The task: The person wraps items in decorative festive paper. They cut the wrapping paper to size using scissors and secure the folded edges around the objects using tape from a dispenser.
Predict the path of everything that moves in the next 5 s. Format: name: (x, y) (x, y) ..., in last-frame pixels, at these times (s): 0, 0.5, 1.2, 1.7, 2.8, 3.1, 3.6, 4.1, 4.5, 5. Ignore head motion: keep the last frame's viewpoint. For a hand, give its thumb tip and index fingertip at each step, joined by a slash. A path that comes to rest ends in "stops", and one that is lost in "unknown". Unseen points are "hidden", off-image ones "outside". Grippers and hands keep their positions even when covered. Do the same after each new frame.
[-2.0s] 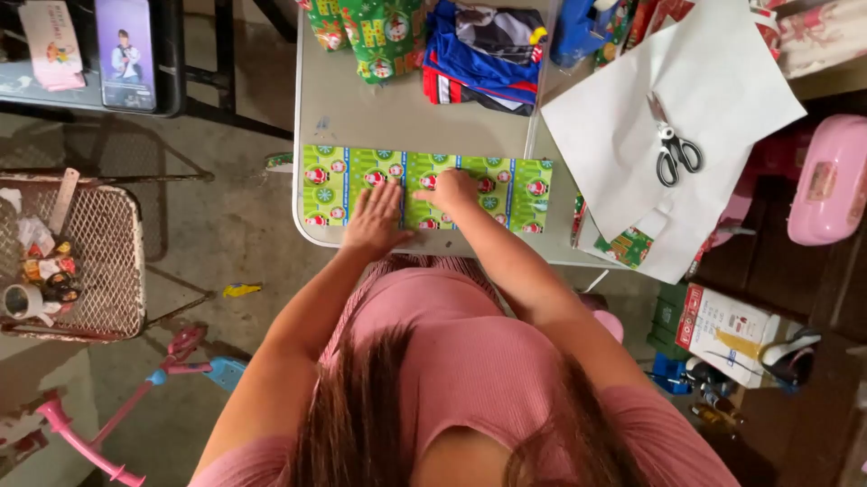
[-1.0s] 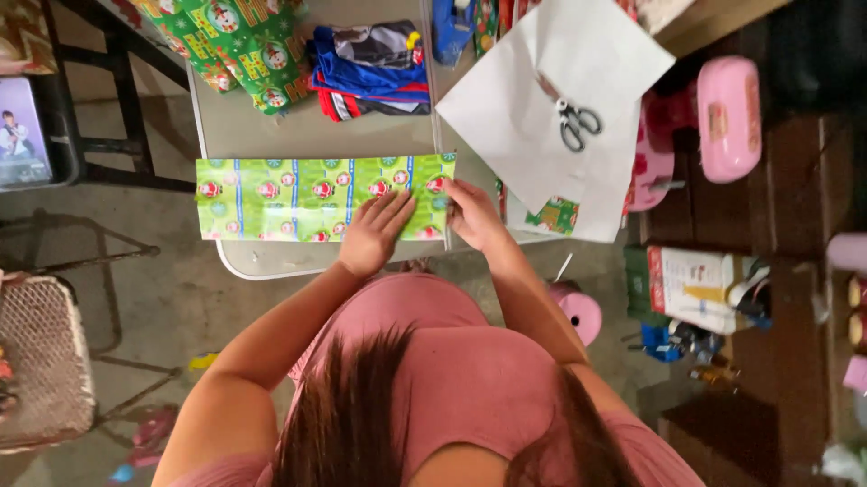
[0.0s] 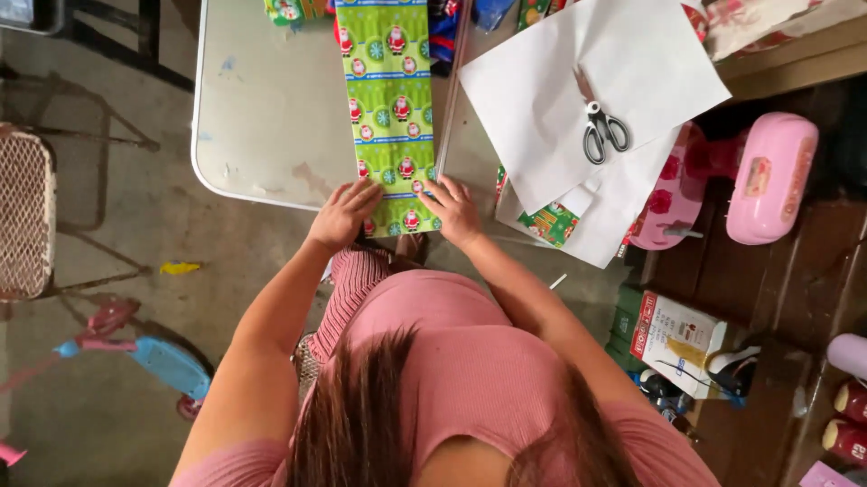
green Santa-print wrapping paper: (389, 89) (414, 72) (405, 62) (406, 61) (414, 58) stops
left hand: (365, 212)/(383, 194) (368, 202)/(378, 188) (363, 168)/(351, 168) (367, 163)/(354, 163) (403, 208)/(411, 175) (394, 217)/(387, 160) (373, 194)/(368, 156) (394, 171)/(403, 162) (402, 175)/(402, 178) (404, 194)/(408, 194)
right hand: (437, 206)/(416, 193) (432, 202)/(412, 184) (417, 175)/(429, 184) (415, 180)/(426, 184) (416, 181)/(412, 177) (403, 180)/(414, 178) (429, 186)/(434, 176) (424, 188)/(432, 179) (423, 193)/(430, 182) (426, 193)/(429, 189)

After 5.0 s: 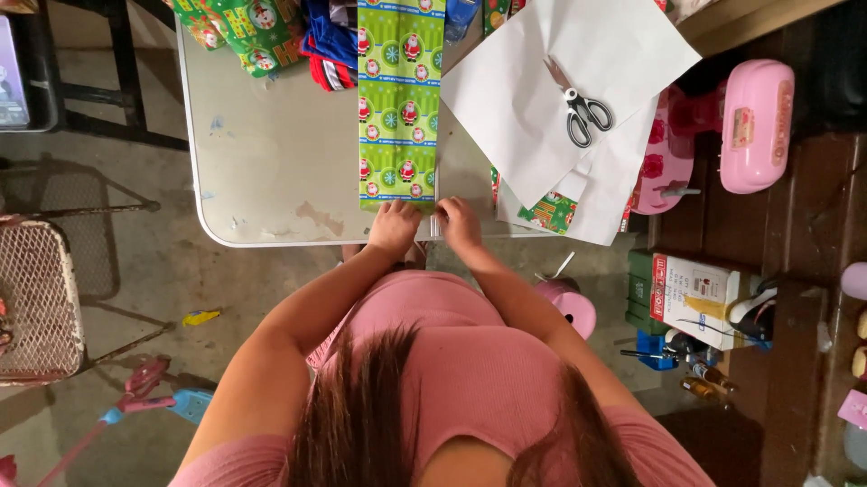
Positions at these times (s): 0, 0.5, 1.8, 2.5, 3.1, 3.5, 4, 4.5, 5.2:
left hand: (414, 220)/(418, 218) (435, 232)/(425, 204) (414, 218)/(409, 216) (411, 225)/(411, 209) (415, 237)/(416, 206) (420, 246)/(432, 212) (413, 244)/(421, 210) (369, 211)/(373, 193) (375, 210)/(378, 205)
right hand: (435, 214)/(437, 209) (428, 206)/(429, 197) (421, 207)/(429, 200) (418, 204)/(428, 199) (401, 186)/(422, 181) (408, 197)/(427, 189) (411, 199)/(428, 190) (400, 199)/(405, 200) (388, 218)/(397, 202)

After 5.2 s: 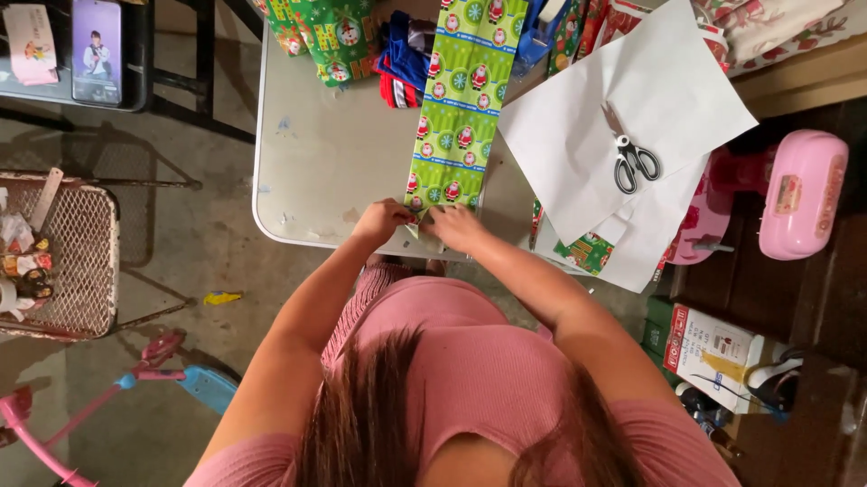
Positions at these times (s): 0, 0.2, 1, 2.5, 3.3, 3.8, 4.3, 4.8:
left hand: (410, 221)/(413, 215) (413, 223)/(413, 217) (409, 223)/(403, 215) (415, 254)/(404, 211) (419, 216)/(418, 210) (422, 227)/(425, 218) stops
right hand: (421, 230)/(432, 215) (422, 232)/(431, 216) (444, 226)/(418, 221) (452, 216)/(435, 197) (447, 225)/(450, 214) (442, 230)/(441, 225) (446, 226)/(440, 221) (451, 220)/(447, 225)

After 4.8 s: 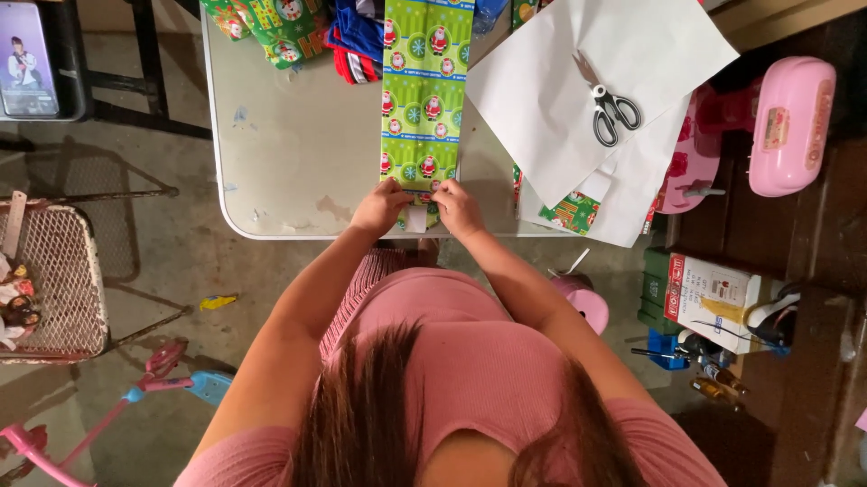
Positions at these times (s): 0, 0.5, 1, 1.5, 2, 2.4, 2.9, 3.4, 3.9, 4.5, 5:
left hand: (409, 202)/(414, 197) (410, 204)/(418, 200) (405, 230)/(408, 196) (407, 223)/(411, 204) (408, 223)/(407, 217) (414, 217)/(409, 205) (408, 205)/(405, 207) (409, 211)/(403, 204) (409, 201)/(408, 193) (410, 203)/(420, 196) (409, 206)/(418, 200)
right hand: (437, 196)/(433, 201) (436, 198)/(433, 203) (453, 207)/(441, 193) (430, 225)/(428, 208) (426, 228)/(429, 214) (426, 211)/(433, 214) (430, 221)/(438, 214) (429, 210)/(439, 211) stops

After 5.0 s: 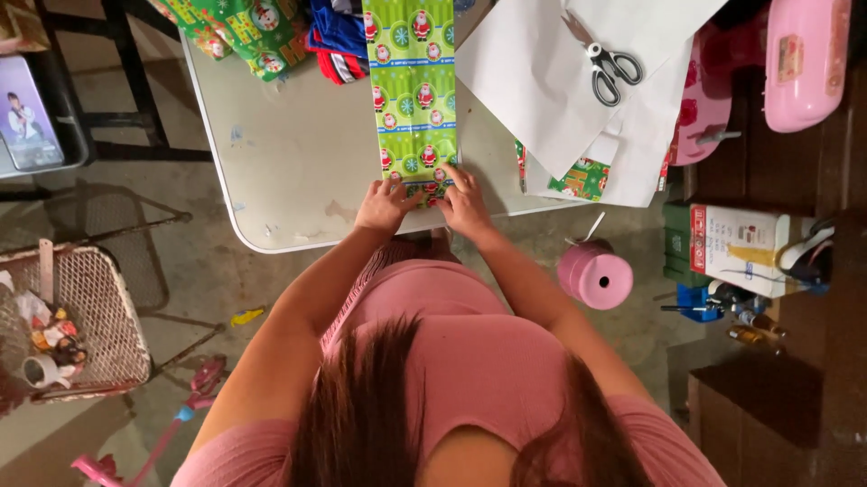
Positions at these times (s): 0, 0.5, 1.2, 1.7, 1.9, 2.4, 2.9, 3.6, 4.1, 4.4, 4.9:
green Santa-print wrapping paper: (413, 76) (413, 66) (411, 56) (420, 54) (421, 54) (411, 49) (407, 50) (407, 47) (412, 53) (414, 52) (412, 63)
piece of clear tape: hidden hidden hidden hidden (474, 19) outside (478, 13) (473, 30) (441, 146) (432, 174) (428, 179)
left hand: (415, 202)/(423, 194) (410, 204)/(424, 193) (417, 195)/(417, 191) (420, 185)/(423, 181) (425, 184)/(428, 179) (425, 187)/(426, 174) (420, 189)/(424, 175) (418, 182)/(427, 170) (423, 186)/(425, 177) (419, 201)/(418, 185) (422, 186)/(414, 189)
right hand: (435, 200)/(449, 200) (443, 197)/(449, 197) outside outside (482, 10)/(480, 25) outside/(456, 8) (482, 9)/(487, 18) (482, 22)/(480, 27) (447, 150)/(447, 154) (438, 183)/(444, 183) (435, 190)/(445, 188)

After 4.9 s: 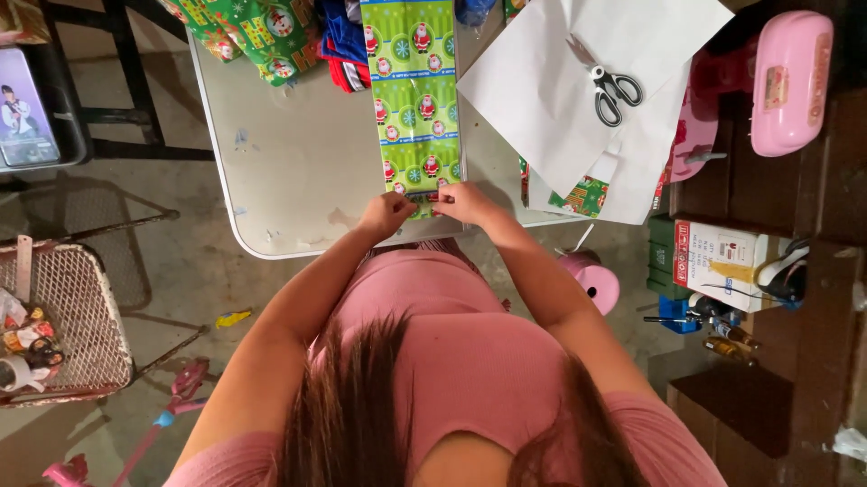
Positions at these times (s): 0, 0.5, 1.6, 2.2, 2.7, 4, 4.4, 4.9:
green Santa-print wrapping paper: (415, 87) (415, 86) (412, 87) (408, 88) (410, 84) (429, 88) (407, 79) (426, 66)
left hand: (419, 205)/(411, 206) (419, 207)/(409, 206) (417, 207)/(401, 200) (414, 209)/(396, 197) (406, 214)/(398, 179) (422, 213)/(418, 203) (429, 218)/(427, 208) (362, 36)/(362, 10)
right hand: (432, 208)/(441, 207) (429, 207)/(442, 206) (455, 185)/(468, 189) (425, 204)/(437, 199) (444, 179)/(456, 186) (456, 204)/(462, 202) (463, 181)/(478, 178) (517, 130)/(504, 125)

